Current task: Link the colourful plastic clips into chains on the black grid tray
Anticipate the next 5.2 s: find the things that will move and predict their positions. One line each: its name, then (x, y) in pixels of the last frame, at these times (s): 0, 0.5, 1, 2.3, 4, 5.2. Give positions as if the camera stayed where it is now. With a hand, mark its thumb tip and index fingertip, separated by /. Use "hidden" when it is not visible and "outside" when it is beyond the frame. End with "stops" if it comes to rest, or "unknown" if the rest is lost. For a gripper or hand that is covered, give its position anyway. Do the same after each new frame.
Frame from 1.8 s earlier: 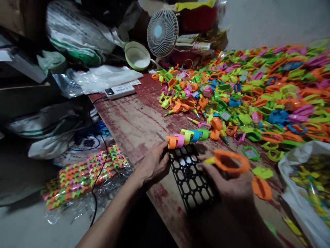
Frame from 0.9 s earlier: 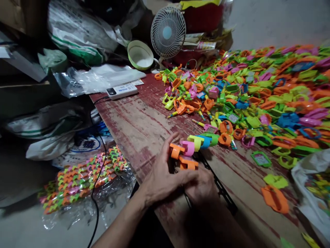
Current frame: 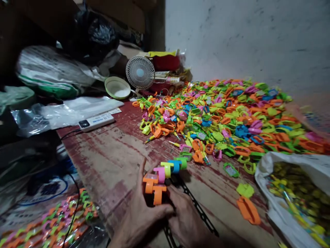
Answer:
black grid tray: (189, 212) (188, 217) (188, 223) (186, 225) stops
pink plastic clip: (185, 147) (191, 161) (200, 181) (172, 186) (168, 185) (168, 185)
green plastic clip: hidden hidden hidden hidden (198, 140) (180, 182)
orange plastic clip: hidden hidden hidden hidden (154, 131) (169, 151)
right hand: (167, 207)/(153, 196) (174, 143)/(175, 145) (214, 186)/(213, 184) (171, 200)/(164, 201) (197, 155)/(200, 159) (176, 186)/(170, 184)

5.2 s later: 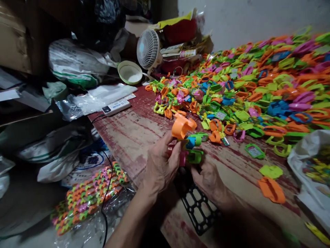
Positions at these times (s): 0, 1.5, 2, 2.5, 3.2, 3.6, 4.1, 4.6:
black grid tray: (197, 196) (207, 193) (205, 195) stops
orange plastic clip: (183, 127) (234, 170) (226, 163) (216, 158) (200, 150) (197, 148) (198, 145) hidden
left hand: (180, 142)/(185, 138) (211, 206)/(200, 170) (194, 198)/(198, 184) (196, 197)/(197, 184) (211, 156)/(194, 130) (198, 154)/(188, 134) (197, 148)/(191, 133) unknown
right hand: (190, 161)/(184, 160) (215, 184)/(203, 184) (203, 160)/(199, 159) unknown

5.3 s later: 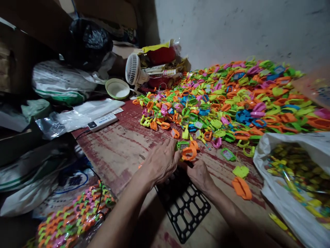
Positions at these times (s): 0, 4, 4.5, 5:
orange plastic clip: (189, 153) hidden hidden (181, 151)

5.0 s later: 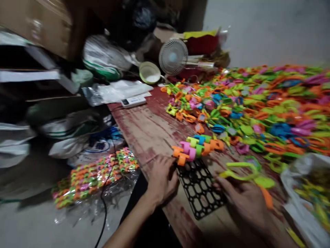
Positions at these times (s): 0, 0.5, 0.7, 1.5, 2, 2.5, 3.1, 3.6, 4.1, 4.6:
black grid tray: (199, 187) (203, 187) (203, 188) (202, 187) (201, 187) (196, 190) (200, 189) (202, 185) (200, 189) (197, 194)
yellow plastic clip: (241, 172) (204, 172) (198, 173) (191, 165) stops
orange plastic clip: (219, 145) (219, 145) (219, 145) (219, 145) (219, 145) (213, 151) (201, 164) (197, 165) stops
right hand: (216, 175)/(215, 174) (190, 174)/(189, 170) (187, 173)/(186, 172) (205, 172)/(197, 164) (222, 143)/(217, 144) unknown

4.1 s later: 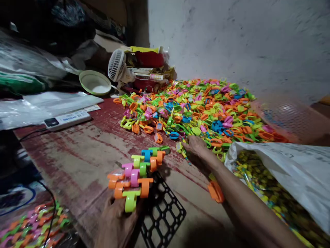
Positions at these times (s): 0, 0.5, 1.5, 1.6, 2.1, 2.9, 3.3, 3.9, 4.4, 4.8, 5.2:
black grid tray: (159, 216) (156, 225) (150, 233) (151, 234) (151, 236) (154, 222) (151, 229) (150, 232) (150, 226) stops
green plastic clip: hidden (184, 190) (161, 191) (157, 192) (152, 194) (146, 192) stops
yellow plastic clip: (180, 147) (180, 147) (180, 147) (180, 147) (180, 147) (185, 162) (164, 179) (165, 182) (159, 177) (158, 175) (158, 175)
right hand: (183, 142)/(186, 144) (197, 174)/(189, 176) (151, 192)/(151, 192) (151, 194)/(148, 193) (149, 199)/(141, 196) (176, 174)/(178, 180) (156, 187)/(154, 186) (154, 189)/(150, 183) (153, 187)/(150, 184) (152, 185)/(149, 181) (151, 186)/(147, 180)

